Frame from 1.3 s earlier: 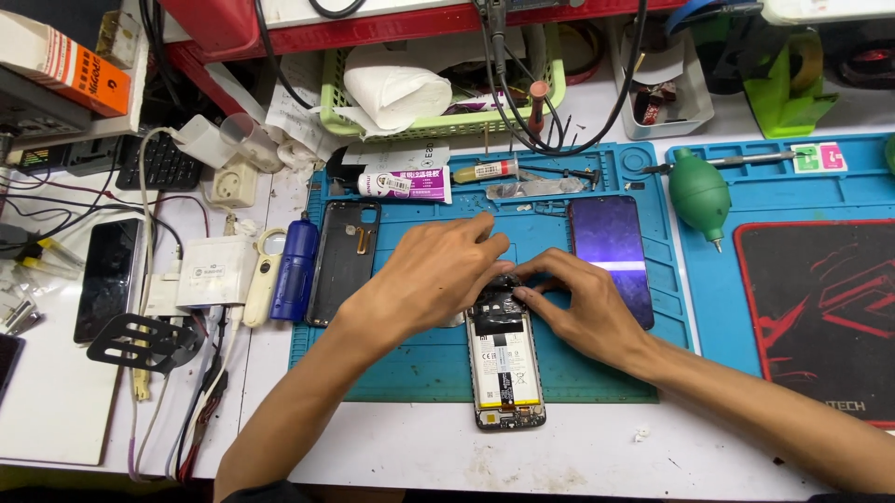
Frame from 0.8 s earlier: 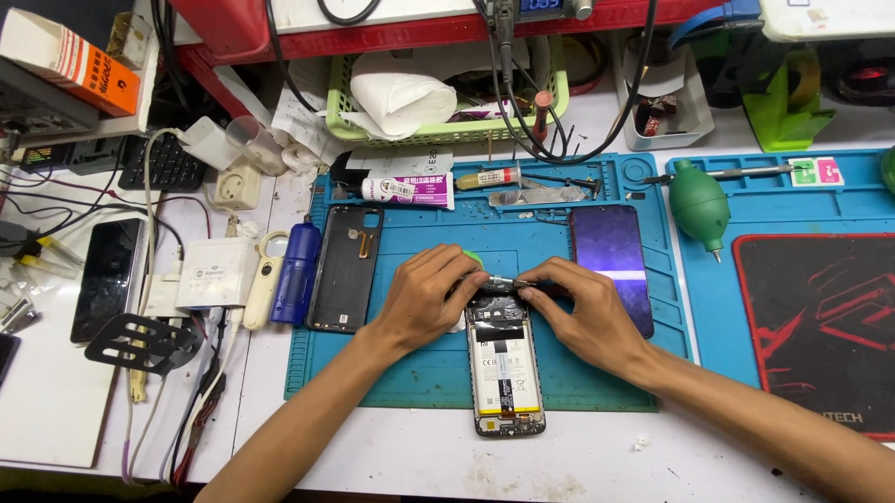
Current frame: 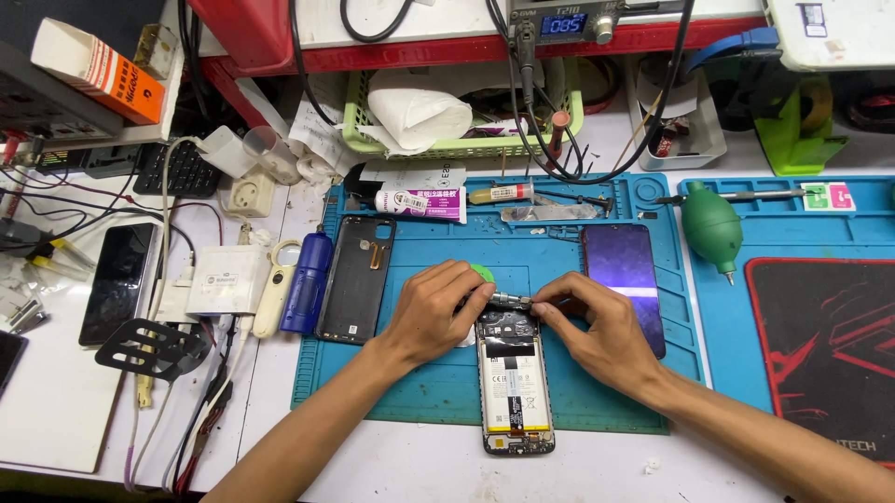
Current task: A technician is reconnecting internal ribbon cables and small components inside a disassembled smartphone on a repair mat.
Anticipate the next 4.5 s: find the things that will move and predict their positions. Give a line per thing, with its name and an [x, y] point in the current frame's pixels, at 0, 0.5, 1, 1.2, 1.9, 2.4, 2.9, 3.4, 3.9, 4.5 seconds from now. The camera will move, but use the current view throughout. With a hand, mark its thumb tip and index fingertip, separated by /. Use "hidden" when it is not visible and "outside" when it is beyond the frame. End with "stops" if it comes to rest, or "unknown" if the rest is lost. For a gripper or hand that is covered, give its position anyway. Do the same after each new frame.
small phone circuit board: [510, 300] [510, 300] [510, 300] [509, 300] [510, 303] [515, 303] [537, 292] [537, 287] [539, 284] hidden
left hand: [491, 283]/[481, 298] [493, 285]/[486, 296] [491, 285]/[482, 291] [488, 285]/[480, 289] [490, 283]/[480, 294] [506, 294]/[495, 297] [527, 279]/[532, 269] [529, 270]/[530, 257] [535, 267]/[531, 255] [538, 289]/[523, 275]
right hand: [543, 305]/[532, 299] [541, 303]/[533, 294] [543, 304]/[537, 298] [540, 307]/[539, 299] [547, 299]/[539, 299] [548, 298]/[539, 298] [554, 297]/[543, 297] [554, 293]/[544, 294] [556, 291]/[543, 292] [576, 301]/[552, 272]

